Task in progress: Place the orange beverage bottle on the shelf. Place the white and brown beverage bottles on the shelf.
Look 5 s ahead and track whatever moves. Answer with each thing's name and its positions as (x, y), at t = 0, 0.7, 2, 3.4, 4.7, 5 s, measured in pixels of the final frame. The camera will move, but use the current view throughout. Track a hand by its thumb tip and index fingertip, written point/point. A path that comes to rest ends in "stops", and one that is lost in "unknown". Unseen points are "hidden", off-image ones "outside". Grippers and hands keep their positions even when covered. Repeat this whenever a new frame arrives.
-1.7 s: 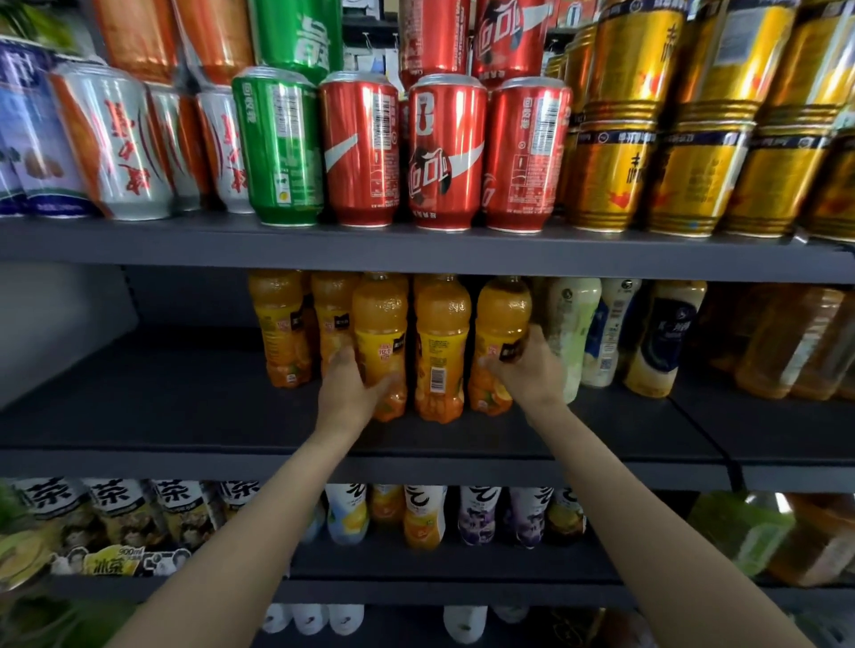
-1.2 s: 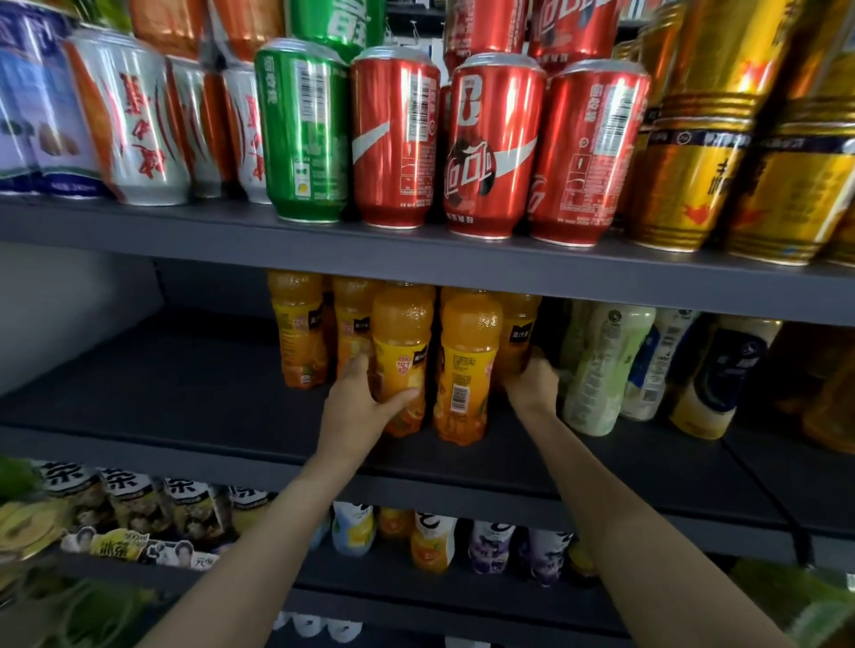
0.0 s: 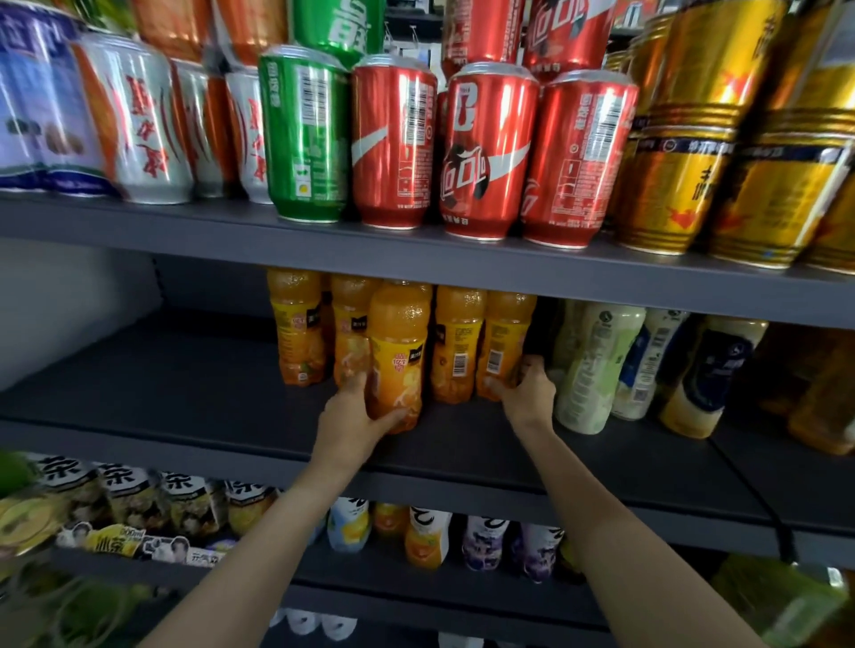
orange juice bottle: (398, 354) (469, 361) (551, 351) stops
orange juice bottle: (504, 345) (509, 328) hidden hidden hidden hidden
pale green milk tea bottle: (597, 366) (597, 366) (607, 368) (839, 480) (812, 502) (645, 436)
left hand: (409, 404)/(377, 363) (475, 414)/(452, 377) (505, 413)/(496, 373) (730, 516)/(720, 421) (603, 522)/(601, 446) (626, 479)/(584, 403)
right hand: (486, 379)/(518, 362) (478, 382)/(488, 365) (581, 364)/(626, 348) (768, 427)/(707, 430) (740, 502)/(718, 450) (602, 457)/(608, 383)

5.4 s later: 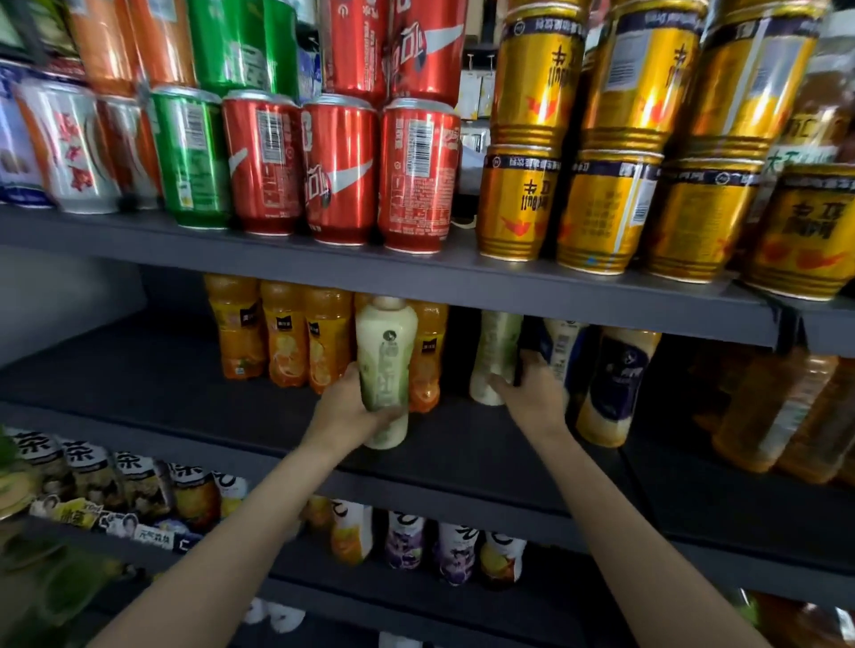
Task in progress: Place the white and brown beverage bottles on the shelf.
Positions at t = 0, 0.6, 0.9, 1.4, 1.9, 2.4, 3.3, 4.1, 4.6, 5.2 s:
pale green milk tea bottle: (385, 370) (384, 362) (370, 360) (370, 360) (370, 360) (370, 360) (363, 356) (359, 353) (352, 349) (349, 368)
pale green milk tea bottle: (497, 355) (492, 363) (492, 397) (497, 460) (493, 461) (499, 450) (409, 373) (401, 365) stops
white bottle with blue label: hidden hidden (491, 337) (491, 337) (491, 337) (491, 337) (491, 337) (498, 336) (488, 373) (519, 442)
left hand: (405, 404)/(380, 362) (399, 397)/(370, 359) (442, 414)/(425, 379) (445, 490)/(423, 413) (425, 511)/(405, 433) (418, 501)/(407, 444) (373, 376)/(354, 348) (377, 376)/(351, 346) (362, 398)/(351, 364) (468, 472)/(450, 411)
right hand: (490, 371)/(516, 351) (475, 372)/(504, 361) (467, 411)/(491, 383) (515, 420)/(504, 428) (503, 424)/(500, 416) (492, 450)/(496, 409) (402, 380)/(435, 354) (480, 350)/(512, 347) (463, 401)/(492, 384) (527, 407)/(512, 417)

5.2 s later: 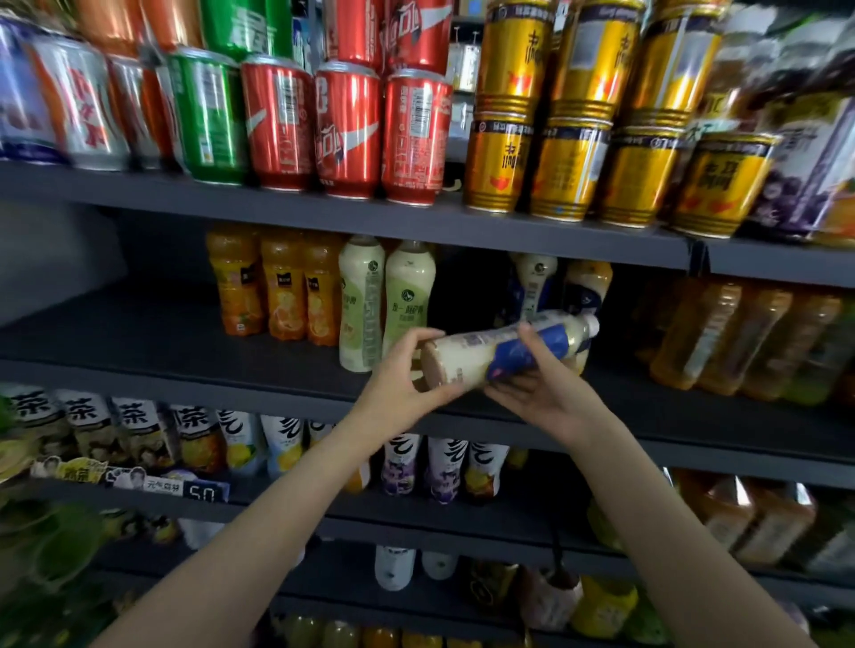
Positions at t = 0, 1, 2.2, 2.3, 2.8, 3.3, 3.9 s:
pale green milk tea bottle: (407, 297) (407, 297) (407, 297) (407, 297) (407, 297) (401, 302) (464, 299)
white bottle with blue label: (505, 351) (514, 342) (477, 311) (477, 310) (466, 286) (525, 288) (525, 288)
left hand: (464, 380)/(448, 336) (458, 408)/(445, 345) (373, 326)/(349, 303) (373, 327)/(357, 308) (370, 330)/(347, 311) stops
right hand: (509, 329)/(496, 342) (499, 361)/(503, 339) (463, 332)/(490, 320) (464, 357)/(488, 338) (465, 318)/(487, 307) (399, 348)/(422, 329) (451, 328)/(478, 316)

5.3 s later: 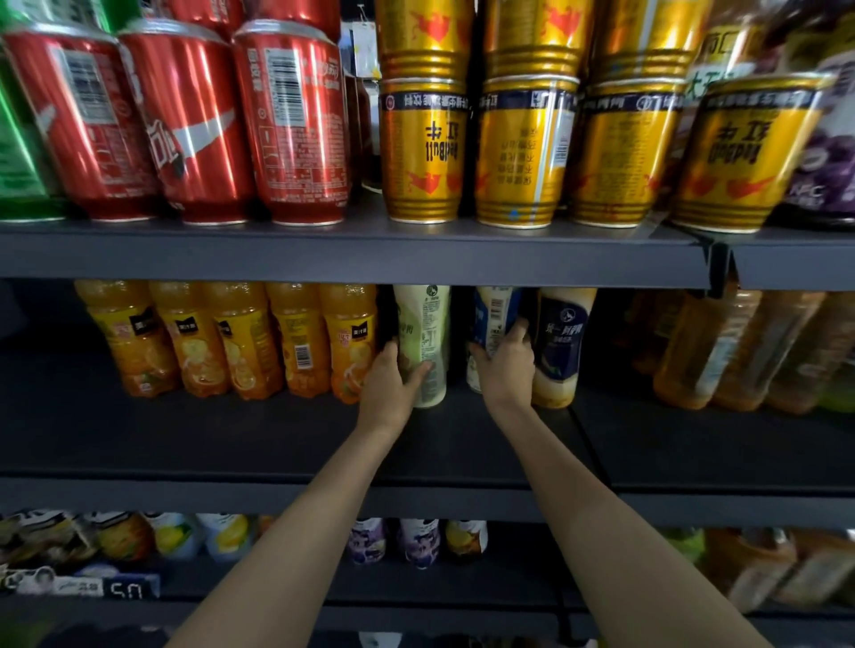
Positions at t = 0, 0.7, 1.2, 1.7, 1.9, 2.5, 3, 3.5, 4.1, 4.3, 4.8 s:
white bottle with blue label: (475, 336) (475, 336) (475, 336) (475, 336) (475, 336) (475, 336) (475, 336) (476, 323) (473, 325) (468, 359) (463, 484)
white bottle with blue label: (493, 331) (490, 433) (454, 548) (464, 552) (482, 522) (404, 498) (307, 393) (337, 372) (336, 365) (338, 365) (275, 434)
left hand: (430, 358)/(407, 337) (404, 428)/(418, 426) (362, 506)/(395, 508) (396, 537)/(377, 453) (395, 527)/(388, 484) (471, 510)/(440, 414) (354, 423)/(324, 362) (369, 387)/(345, 347) (372, 381)/(347, 341) (373, 382)/(345, 346) (408, 463)/(394, 429)
right hand: (474, 343)/(518, 318) (477, 409)/(467, 390) (473, 439)/(472, 418) (469, 442)/(474, 429) (456, 483)/(476, 436) (383, 456)/(448, 402) (460, 388)/(472, 365) (483, 344)/(514, 327) (461, 344)/(503, 325) (456, 380)/(493, 371) (458, 425)/(453, 409)

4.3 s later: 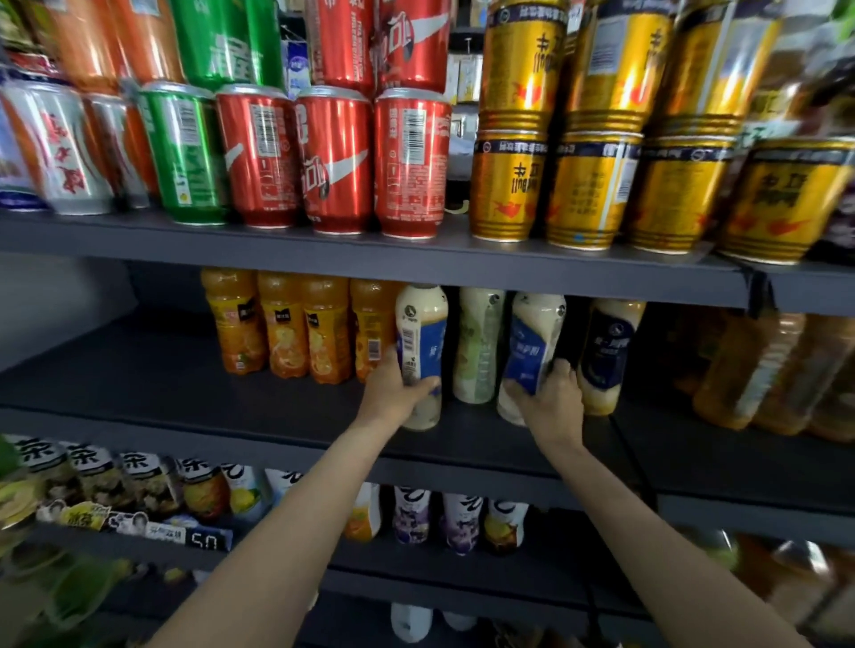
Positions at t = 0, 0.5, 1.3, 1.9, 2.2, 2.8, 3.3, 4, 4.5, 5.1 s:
white bottle with blue label: (529, 357) (550, 425) (592, 460) (572, 459) (572, 473) (565, 452) (486, 372) (513, 361) (532, 332) hidden
white bottle with blue label: (421, 353) (415, 382) (415, 382) (415, 382) (415, 382) (415, 382) (422, 363) (422, 354) (422, 351) (546, 355)
left hand: (438, 374)/(414, 342) (481, 434)/(467, 408) (500, 486)/(475, 402) (501, 502)/(487, 444) (512, 502)/(505, 442) (462, 447)/(445, 409) (434, 370)/(398, 339) (431, 364)/(404, 339) (434, 386)/(405, 349) (540, 390)/(515, 358)
right hand: (509, 380)/(542, 375) (523, 407)/(516, 396) (574, 386)/(565, 381) (519, 415)/(532, 391) (546, 435)/(548, 381) (539, 456)/(552, 372) (470, 378)/(498, 344) (489, 384)/(519, 361) (515, 343)/(544, 329) (608, 392)/(646, 362)

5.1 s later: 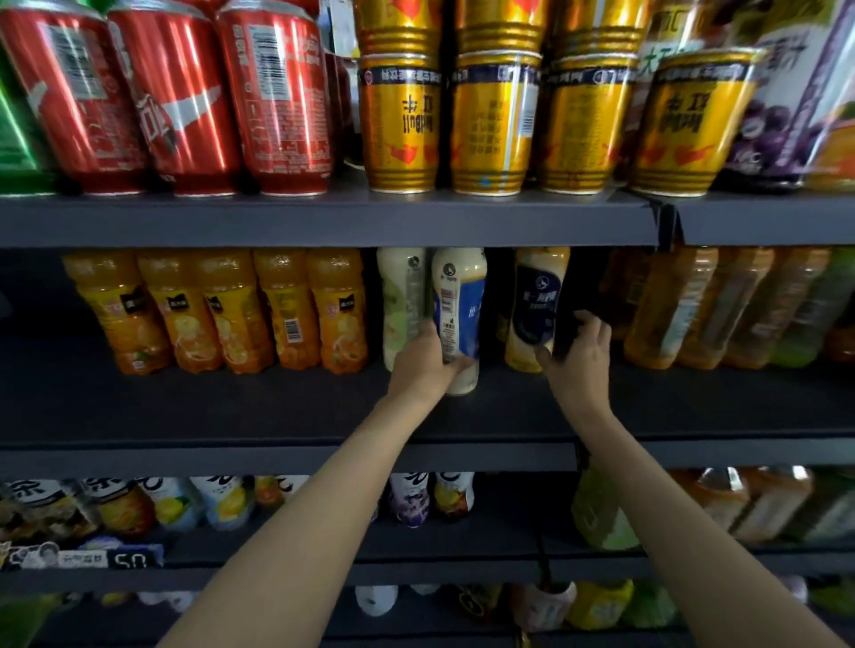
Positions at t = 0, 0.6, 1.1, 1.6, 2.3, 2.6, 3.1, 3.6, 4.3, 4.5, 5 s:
white bottle with blue label: (458, 317) (474, 304) (487, 295) stops
brown milk tea bottle with navy label: (536, 309) (570, 297) (613, 349) (599, 559) hidden hidden hidden outside (756, 640) (658, 476) (487, 333)
left hand: (471, 354)/(445, 323) (468, 339)/(445, 319) (479, 335)/(467, 312) (490, 347)/(473, 336) (494, 464)/(460, 367) (447, 442)/(445, 408) (511, 475)/(506, 391) (501, 502)/(484, 476) (537, 471)/(493, 395) (505, 435)/(481, 364) (454, 356)/(421, 322)
right hand: (539, 347)/(574, 313) (513, 330)/(546, 319) (519, 376)/(527, 338) (456, 426)/(476, 392) (534, 382)/(520, 391) (560, 368)/(551, 369) (502, 446)/(522, 362) (487, 414)/(510, 361) (491, 412)/(547, 328) (491, 396)/(534, 307) (517, 319)/(563, 280)

